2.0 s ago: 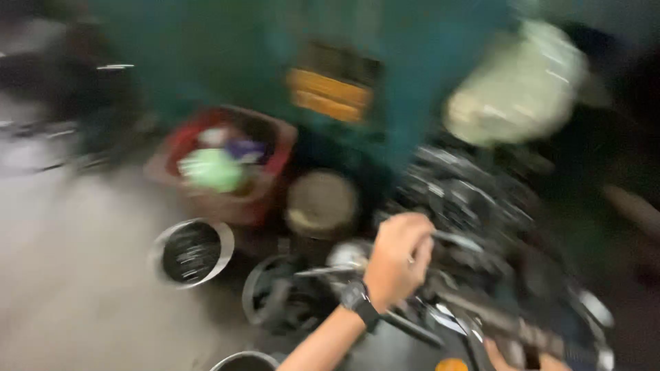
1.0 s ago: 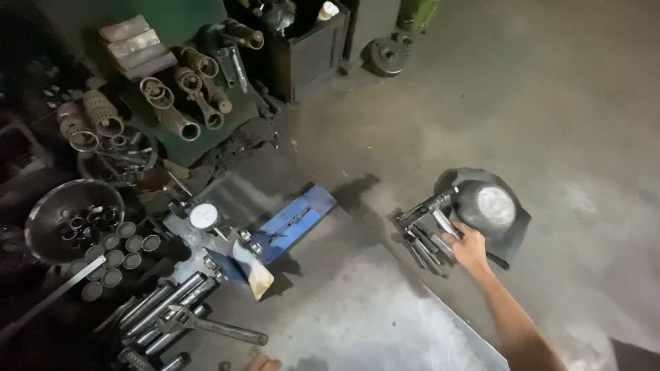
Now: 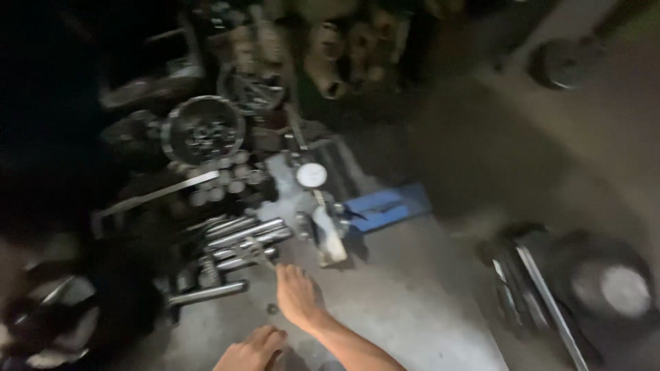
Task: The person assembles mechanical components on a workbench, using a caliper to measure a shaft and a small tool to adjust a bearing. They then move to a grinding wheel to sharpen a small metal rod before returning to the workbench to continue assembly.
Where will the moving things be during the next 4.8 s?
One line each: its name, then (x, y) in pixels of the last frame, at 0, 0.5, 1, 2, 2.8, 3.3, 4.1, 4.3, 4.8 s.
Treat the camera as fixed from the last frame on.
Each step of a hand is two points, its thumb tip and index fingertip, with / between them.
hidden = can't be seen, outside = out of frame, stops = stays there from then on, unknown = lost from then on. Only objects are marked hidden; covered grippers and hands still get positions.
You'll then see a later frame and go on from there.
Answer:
adjustable wrench: (264, 259) (478, 325) (499, 325) hidden hidden hidden hidden hidden hidden
crankshaft with bare connecting rod: hidden hidden hidden outside (1, 328) outside outside stops
small steel sleeve nut: hidden hidden hidden hidden (88, 287) (118, 273) outside outside outside
left hand: (279, 357)/(283, 339) (276, 356)/(279, 343) (274, 361)/(279, 344) outside (12, 348)/outside (12, 354)/outside outside outside outside
right hand: (282, 289)/(283, 267) (476, 350)/(480, 341) (501, 344)/(513, 333) (49, 332)/(27, 299) (47, 315)/(59, 298) (85, 295)/(99, 284) outside outside outside

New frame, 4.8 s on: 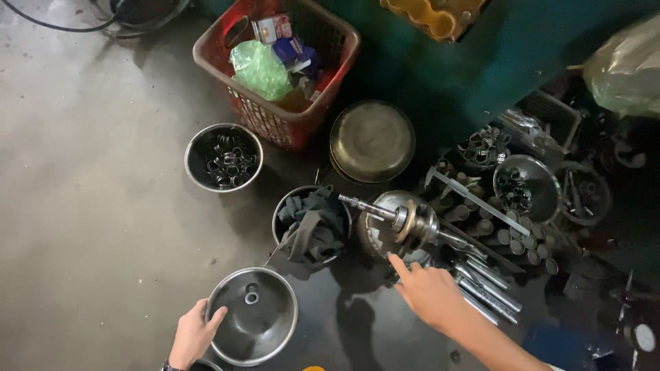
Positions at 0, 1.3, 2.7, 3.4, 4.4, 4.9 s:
crankshaft with bare connecting rod: (410, 223) (410, 223) (261, 305) (252, 302) stops
crankshaft with piston: outside outside outside outside (400, 224) (415, 209)
left hand: (224, 309)/(213, 304) outside outside outside (417, 222)/(398, 234) (456, 142)/(432, 182)
right hand: (395, 290)/(390, 255) (413, 264)/(420, 250) (232, 363)/(229, 358) (275, 358)/(272, 353) (551, 244)/(544, 223) (448, 253)/(478, 190)

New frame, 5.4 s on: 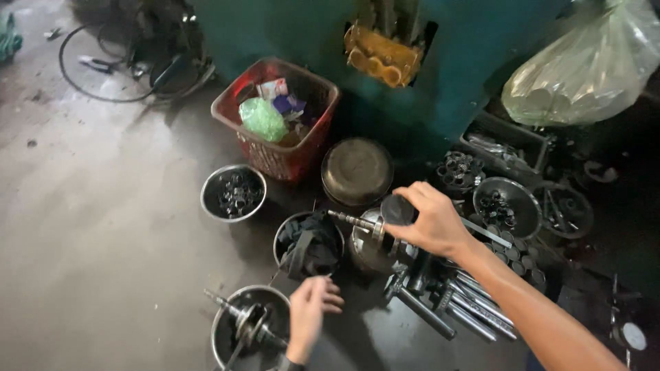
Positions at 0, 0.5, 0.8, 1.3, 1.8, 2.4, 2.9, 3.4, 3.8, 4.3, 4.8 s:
crankshaft with piston: (379, 229) (355, 298) (348, 320) (356, 318) (361, 326) (368, 350) (372, 343) (386, 345) (380, 263) (393, 238) (392, 238)
left hand: (320, 282)/(331, 282) (314, 286)/(361, 253) (329, 309)/(346, 278) (335, 306)/(355, 280) (333, 308)/(366, 290) (354, 295)/(391, 325) unknown
right hand: (390, 225)/(399, 190) (412, 294)/(408, 235) (436, 322)/(412, 261) (433, 341)/(412, 280) (419, 362)/(410, 289) (386, 254)/(387, 277) (361, 266)/(400, 288) (391, 299)/(415, 278) (470, 286)/(457, 243) (453, 256)/(451, 228) (439, 260)/(441, 235)

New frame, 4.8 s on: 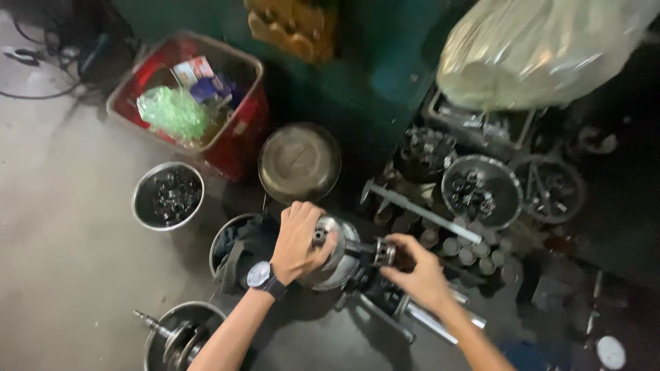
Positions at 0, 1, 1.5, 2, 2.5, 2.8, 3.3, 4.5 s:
thin metal pick rod: hidden hidden hidden hidden hidden hidden (313, 180) (419, 301)

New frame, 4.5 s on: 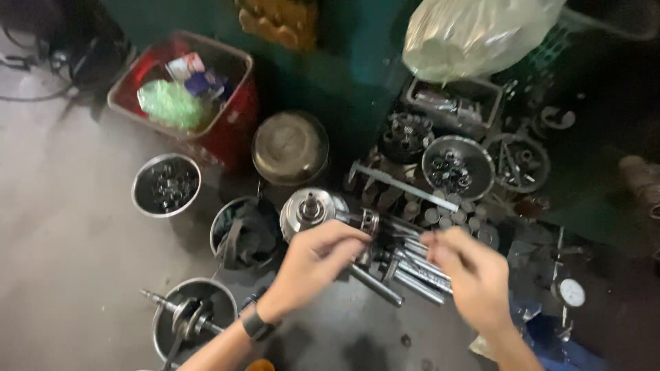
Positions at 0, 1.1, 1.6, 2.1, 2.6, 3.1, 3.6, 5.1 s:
crankshaft with piston: (313, 212) (315, 214) (321, 210) (307, 207) (318, 215) (303, 212) (296, 208) (292, 202)
thin metal pick rod: (400, 236) hidden hidden hidden hidden (373, 183) (288, 249) (276, 171)
left hand: (358, 251)/(366, 245) (346, 275)/(353, 277) (329, 223)/(317, 181) (305, 228)/(291, 204) (341, 164)/(342, 170) (252, 229)/(259, 219) (269, 267)/(268, 247) (267, 187)/(270, 177)
right hand: (434, 249)/(424, 245) (368, 247)/(376, 223) (383, 223)/(392, 204) (310, 211)/(312, 197) (361, 198)/(354, 190) (375, 192)/(372, 178) (303, 260)/(295, 243) (276, 171)/(285, 169)

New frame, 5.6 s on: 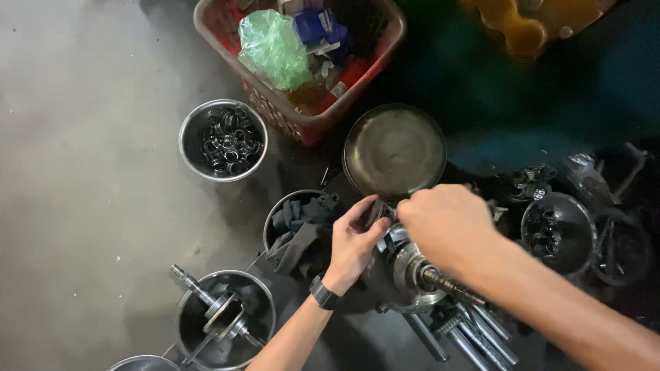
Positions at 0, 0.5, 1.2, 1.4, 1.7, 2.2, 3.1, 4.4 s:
thin metal pick rod: (407, 214) (416, 220) (421, 225) (424, 223) (425, 226) (426, 232) (445, 238) (441, 238)
left hand: (388, 222)/(380, 198) (387, 224)/(382, 201) (383, 225)/(387, 202) (386, 226)/(388, 202) (390, 229)/(391, 204) (391, 231)/(392, 206) (399, 233)/(401, 210) (395, 231)/(403, 212)
right hand: (419, 225)/(420, 225) (423, 225)/(427, 219) (427, 228)/(428, 221) (422, 227)/(429, 223) (431, 241)/(431, 240) (432, 238)/(438, 238) (442, 242)/(440, 235) (437, 241)/(439, 237)

